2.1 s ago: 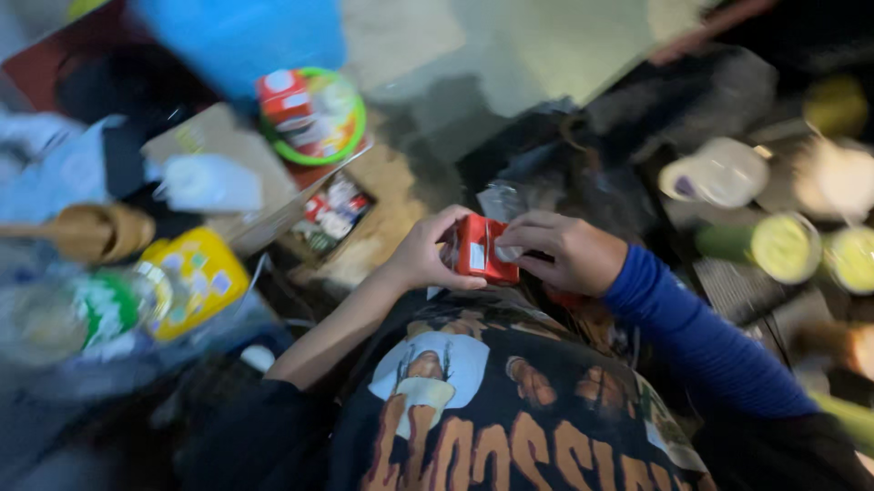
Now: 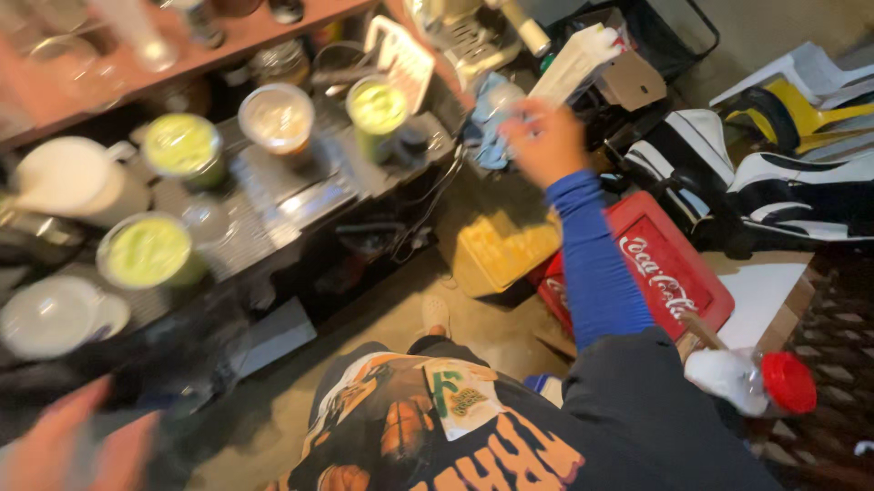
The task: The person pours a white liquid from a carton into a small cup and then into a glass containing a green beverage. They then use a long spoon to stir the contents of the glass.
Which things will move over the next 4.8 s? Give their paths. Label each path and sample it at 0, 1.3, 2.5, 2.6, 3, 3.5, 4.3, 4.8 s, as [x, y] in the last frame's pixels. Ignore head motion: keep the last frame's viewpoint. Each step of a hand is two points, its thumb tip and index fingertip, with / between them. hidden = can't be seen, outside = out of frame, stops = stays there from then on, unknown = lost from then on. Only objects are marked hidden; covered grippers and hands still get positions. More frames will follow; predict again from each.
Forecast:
white milk carton: [574, 68] [413, 305] [219, 424] [218, 419] [214, 422] [90, 485] outside outside
small white screw cap: [610, 40] hidden [93, 387] [88, 419] stops
clear plastic measuring cylinder: [137, 30] [137, 30] [137, 30] [137, 30] [145, 50] [269, 261] [305, 330] [292, 332]
left hand: [155, 414]/[108, 374] [436, 330]/[394, 290] [245, 443]/[194, 418] [247, 438]/[193, 414] [250, 438]/[173, 419] outside outside/[111, 429] [189, 490]/[129, 421]
right hand: [507, 132]/[518, 116] [417, 289]/[439, 276] [208, 331]/[207, 311] [207, 317]/[205, 286] [33, 82]/outside [156, 358]/[72, 312] [261, 400]/[213, 371] [259, 397]/[217, 368]

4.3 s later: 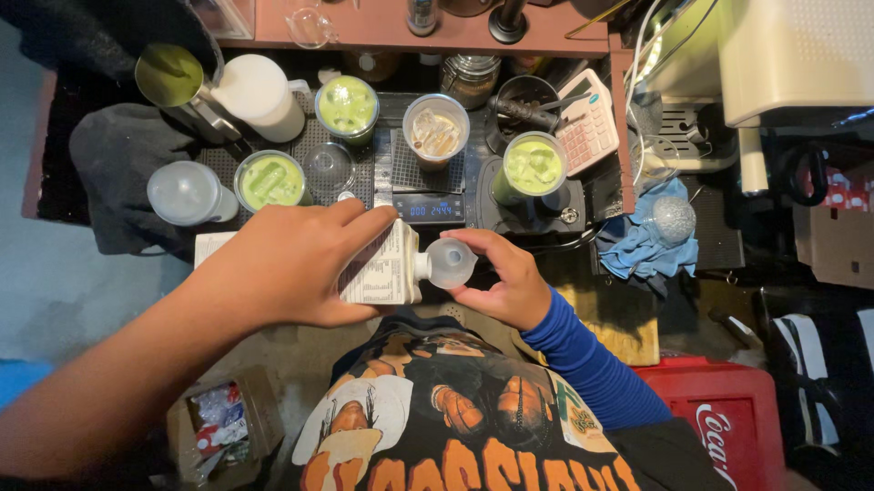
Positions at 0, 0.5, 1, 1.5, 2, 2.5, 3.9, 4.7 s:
white milk carton: [328, 263] [323, 252] [320, 250] [322, 246] [324, 246] [417, 257] [405, 273] [407, 277]
clear plastic measuring cylinder: [449, 263] [452, 261] [452, 261] [456, 260] [458, 261] [492, 227] [555, 129] [560, 123]
left hand: [376, 312]/[389, 212] [384, 301]/[394, 218] [387, 299]/[393, 218] [389, 297]/[396, 218] [387, 299]/[403, 214] [424, 295]/[413, 210] [421, 307]/[393, 236] [419, 310]/[395, 238]
right hand: [451, 286]/[453, 235] [447, 282]/[448, 235] [445, 283]/[445, 232] [444, 283]/[447, 230] [448, 282]/[451, 232] [487, 251]/[504, 205] [561, 163]/[578, 113] [572, 158]/[579, 106]

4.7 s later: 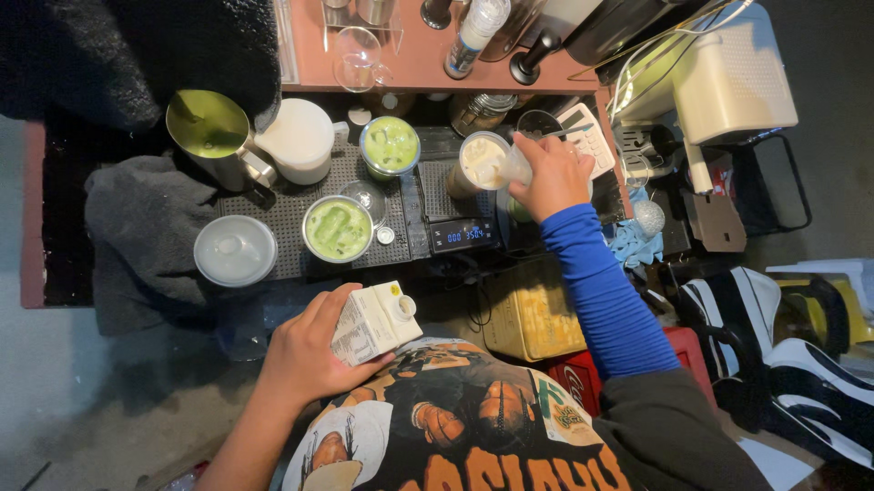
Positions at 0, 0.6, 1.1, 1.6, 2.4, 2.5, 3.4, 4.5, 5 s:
white milk carton: [374, 323] [387, 325] [400, 328] [419, 305] [427, 299] [431, 289] [560, 309] outside [833, 231]
small white screw cap: [385, 235] [385, 235] [385, 235] [385, 235] [385, 235] [385, 235] [498, 290] [750, 255] hidden
clear plastic measuring cylinder: [516, 166] [526, 140] [549, 149] [532, 212] [486, 26] outside stops
left hand: [390, 355]/[357, 284] [388, 354]/[358, 283] [393, 354]/[360, 287] [395, 352]/[362, 284] [395, 355]/[357, 291] [396, 352]/[360, 287] [444, 346]/[420, 277] [698, 282]/[711, 224] [686, 260]/[698, 206]
right hand: [514, 185]/[515, 138] [536, 146]/[502, 123] [536, 174]/[541, 120] [518, 233]/[540, 175] [474, 34]/[502, 0] [477, 78]/[493, 49] [472, 308]/[474, 290] [742, 262]/[754, 242] [722, 217]/[740, 231]

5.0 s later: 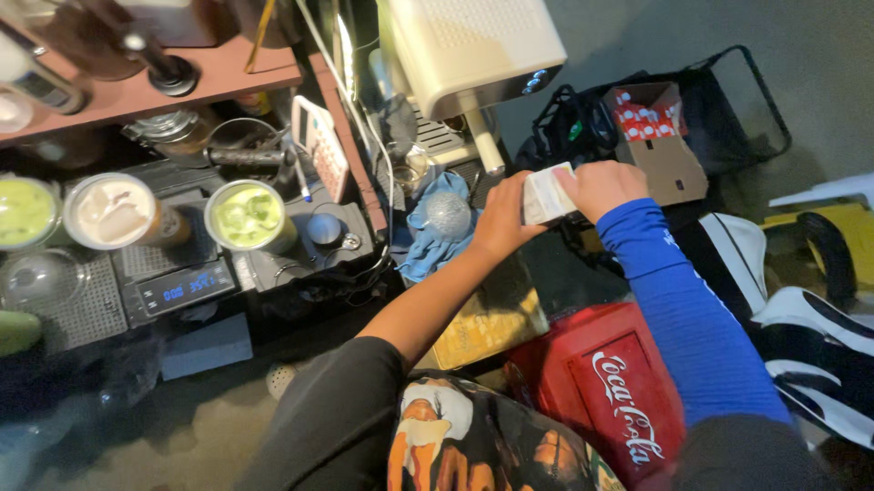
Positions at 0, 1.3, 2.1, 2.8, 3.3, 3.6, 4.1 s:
white milk carton: [546, 195] outside stops
left hand: [543, 227]/[530, 172] [257, 378]/[228, 362] outside outside outside outside outside
right hand: [560, 174]/[586, 181] [460, 263]/[461, 263] outside outside outside [20, 410]/outside [36, 377]/[43, 277]

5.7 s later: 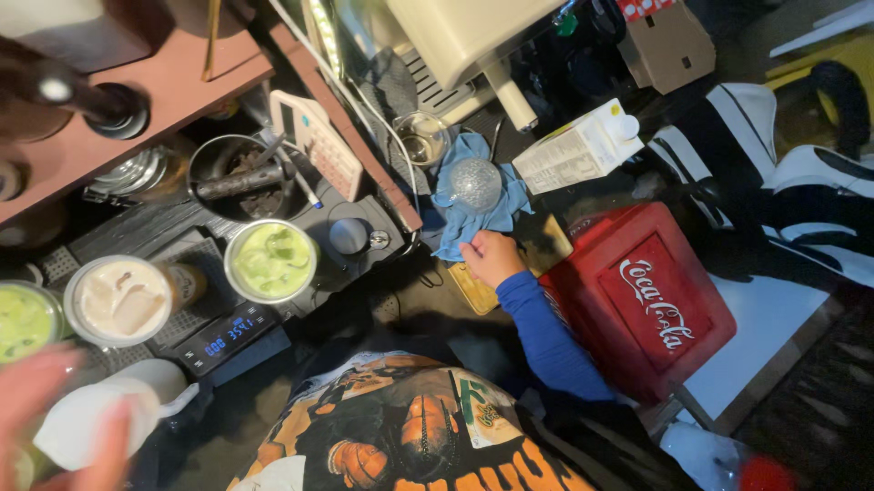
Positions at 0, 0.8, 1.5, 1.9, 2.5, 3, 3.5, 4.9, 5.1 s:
silver glittery ball: [475, 184] [475, 184] [487, 162] [485, 154] [473, 189] [57, 311] stops
blue cloth: [475, 211] [467, 221] [463, 188] [445, 168] [154, 304] stops
left hand: [202, 402]/[153, 363] [420, 313]/[413, 291] [469, 256]/[457, 223] [491, 254]/[478, 211] [389, 336]/[391, 330] [241, 356]/[259, 383] [147, 389]/[164, 369] [95, 435]/[94, 409] [94, 434]/[95, 409]
right hand: [462, 244]/[472, 254] [501, 214]/[510, 208] [475, 177]/[494, 133] [478, 165]/[499, 129] [462, 187]/[491, 145] [106, 74]/[63, 62] unknown

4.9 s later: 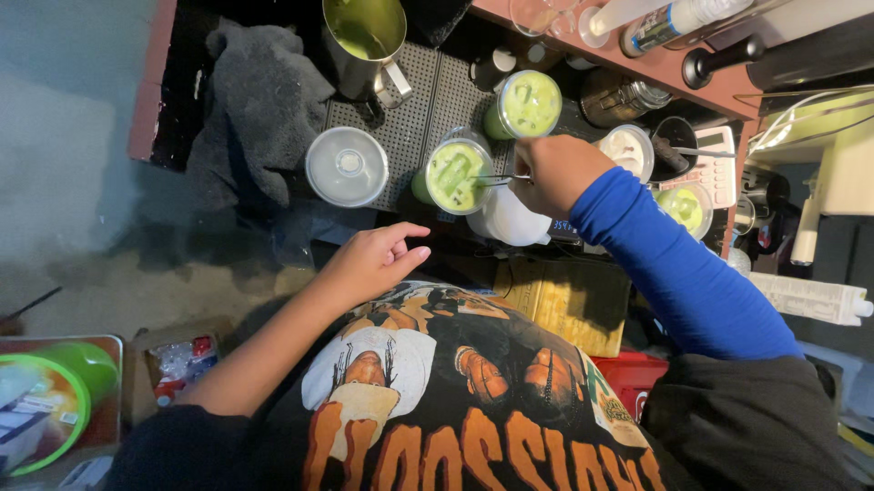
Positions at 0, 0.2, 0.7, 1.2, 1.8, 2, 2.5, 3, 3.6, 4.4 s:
thin metal tweezers: [497, 179] [498, 184] [496, 188] [480, 210] [460, 217] [457, 213] [466, 216] [468, 216] [480, 217] [485, 194]
left hand: [425, 256]/[425, 233] [424, 254]/[424, 234] [422, 255]/[406, 216] [443, 245]/[395, 172] [443, 232]/[420, 172] stops
right hand: [521, 181]/[527, 175] [514, 193]/[526, 181] [529, 202]/[540, 197] [502, 218]/[519, 216] [469, 213]/[493, 217] [475, 210]/[498, 214] [485, 212]/[507, 213] [488, 209]/[510, 213] [503, 216]/[520, 221] [497, 204]/[520, 200]

